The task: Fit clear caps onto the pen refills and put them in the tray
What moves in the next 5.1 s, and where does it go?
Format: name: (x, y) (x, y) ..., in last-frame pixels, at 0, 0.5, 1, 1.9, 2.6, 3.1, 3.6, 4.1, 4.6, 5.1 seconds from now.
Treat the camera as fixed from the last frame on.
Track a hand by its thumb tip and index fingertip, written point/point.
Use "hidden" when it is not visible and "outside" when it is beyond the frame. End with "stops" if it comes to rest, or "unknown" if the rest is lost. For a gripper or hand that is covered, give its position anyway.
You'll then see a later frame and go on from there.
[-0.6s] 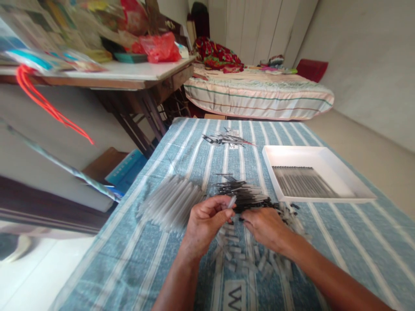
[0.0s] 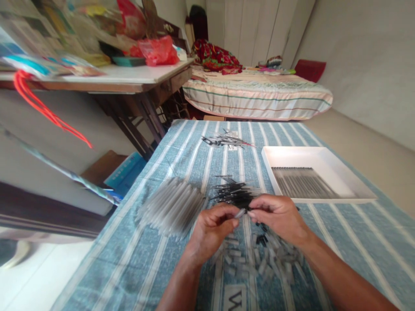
translucent gray pen barrel: (238, 215) (242, 219) (243, 220) (249, 224) (249, 226) (250, 227) (245, 229) stops
left hand: (240, 222)/(244, 220) (245, 225)/(250, 226) (246, 228)/(251, 227) (252, 231)/(252, 228) (252, 232)/(252, 230) (250, 233)/(250, 238) (242, 235)/(246, 244) (240, 237)/(247, 244) stops
right hand: (250, 214)/(250, 213) (252, 217)/(251, 216) (252, 220)/(250, 222) (253, 227)/(250, 226) (252, 230)/(254, 229) (252, 232)/(254, 232) (249, 230)/(254, 239) (248, 228)/(257, 242) (248, 228)/(259, 243) (249, 233)/(256, 240)

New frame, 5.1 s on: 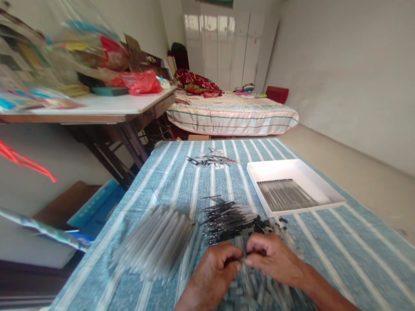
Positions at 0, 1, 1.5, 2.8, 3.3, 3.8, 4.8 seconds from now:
translucent gray pen barrel: (242, 258) (245, 264) (246, 261) (221, 251) (223, 244) (226, 247) (222, 241)
left hand: (239, 266)/(247, 272) (243, 278)/(250, 277) (240, 267)/(248, 275) (225, 232)/(222, 235) (224, 231)/(221, 231) (226, 233)/(224, 232) (219, 230)/(216, 230)
right hand: (245, 259)/(254, 266) (248, 259)/(262, 278) (249, 250)/(264, 268) (259, 268)/(262, 271) (259, 267)/(260, 273) (254, 271)/(257, 274) (242, 264)/(253, 263)

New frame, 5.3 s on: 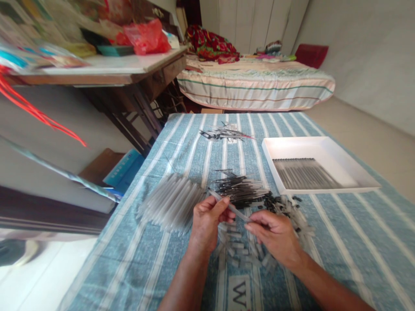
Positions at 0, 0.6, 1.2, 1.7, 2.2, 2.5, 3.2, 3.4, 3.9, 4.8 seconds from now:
translucent gray pen barrel: (231, 207) (230, 203) (323, 155) (322, 168) (321, 170) (322, 170) hidden hidden hidden hidden
translucent gray pen barrel: hidden hidden hidden hidden hidden hidden hidden hidden (208, 197) (219, 203)
left hand: (230, 199)/(231, 205) (235, 200)/(237, 208) (235, 198)/(233, 200) (233, 196)/(228, 198) (230, 197)/(226, 198) (221, 194)/(219, 193) (208, 201)/(209, 203) (210, 206)/(210, 210) (210, 200)/(210, 203) (224, 203)/(226, 201)
right hand: (247, 226)/(249, 228) (242, 218)/(243, 227) (327, 161)/(328, 166) (325, 169)/(328, 171) (325, 170)/(326, 171) (325, 170)/(326, 174) unknown

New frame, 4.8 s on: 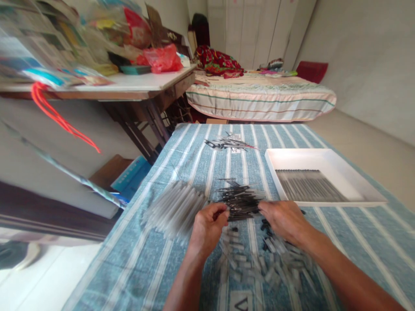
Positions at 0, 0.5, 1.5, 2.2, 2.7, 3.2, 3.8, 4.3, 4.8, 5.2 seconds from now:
translucent gray pen barrel: (224, 212) (234, 222) (237, 217) (248, 229) (249, 231) (251, 236) (251, 234) stops
small black pen tip: hidden hidden hidden (256, 226) (256, 228) (257, 236) (256, 233) hidden hidden hidden
left hand: (229, 212)/(230, 210) (238, 225)/(243, 226) (243, 220)/(241, 216) (253, 235)/(257, 234) (252, 235)/(256, 236) (254, 241)/(258, 246) (252, 238)/(257, 241) stops
right hand: (264, 210)/(265, 215) (273, 211)/(266, 214) (267, 225)/(268, 230) (261, 227)/(264, 234) (261, 229)/(265, 235) (262, 235)/(267, 243) (259, 234)/(260, 239) (256, 232)/(262, 243) stops

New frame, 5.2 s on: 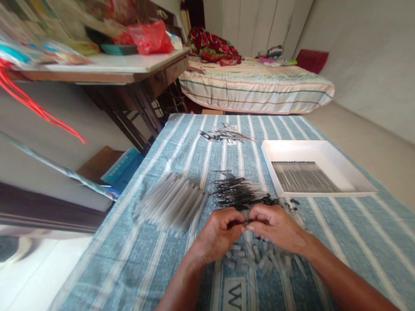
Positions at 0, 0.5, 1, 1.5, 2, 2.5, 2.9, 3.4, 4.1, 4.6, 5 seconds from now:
translucent gray pen barrel: (244, 224) (245, 225) (246, 223) (244, 222) (244, 220) (232, 211) (224, 223) (223, 208) (230, 212) (229, 210) (233, 210)
left hand: (245, 227)/(249, 231) (245, 229)/(249, 233) (246, 230)/(248, 233) (244, 227)/(248, 234) (242, 227)/(243, 232) (236, 211)/(232, 215) (227, 199)/(221, 203) (226, 199)/(224, 199) (226, 199)/(225, 200) (224, 199)/(219, 205) (227, 200)/(221, 205)
right hand: (248, 223)/(255, 232) (248, 222)/(256, 232) (248, 220)/(257, 233) (246, 217)/(256, 230) (245, 215)/(255, 229) (262, 203)/(270, 216) (265, 230)/(268, 232) (264, 234)/(263, 238) (253, 232)/(254, 237) (254, 225)/(252, 231) (254, 223)/(253, 231)

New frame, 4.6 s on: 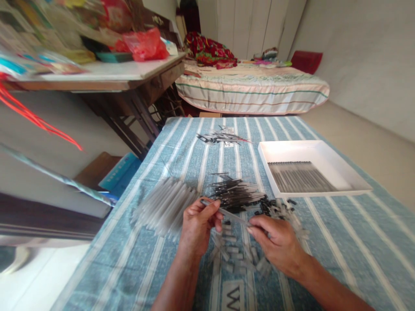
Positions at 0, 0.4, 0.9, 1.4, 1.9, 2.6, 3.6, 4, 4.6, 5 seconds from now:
translucent gray pen barrel: (226, 213) (230, 213) (249, 187) (318, 165) (320, 174) hidden hidden hidden hidden hidden
translucent gray pen barrel: hidden hidden hidden hidden hidden hidden (209, 203) (219, 205) (226, 214) (228, 214)
left hand: (220, 202)/(216, 209) (224, 203)/(219, 208) (229, 203)/(228, 201) (226, 201)/(223, 201) (220, 199)/(216, 198) (202, 206)/(202, 209) (212, 205)/(215, 199) (221, 209)/(227, 203) (228, 218)/(236, 215) (232, 220)/(238, 214)
right hand: (251, 228)/(249, 233) (251, 226)/(250, 234) (264, 195)/(265, 200) (324, 171)/(324, 173) (322, 175)/(324, 174) (298, 184)/(299, 191) (254, 209)/(249, 210) (263, 200)/(259, 203) (264, 199)/(259, 202) (253, 207)/(249, 210)

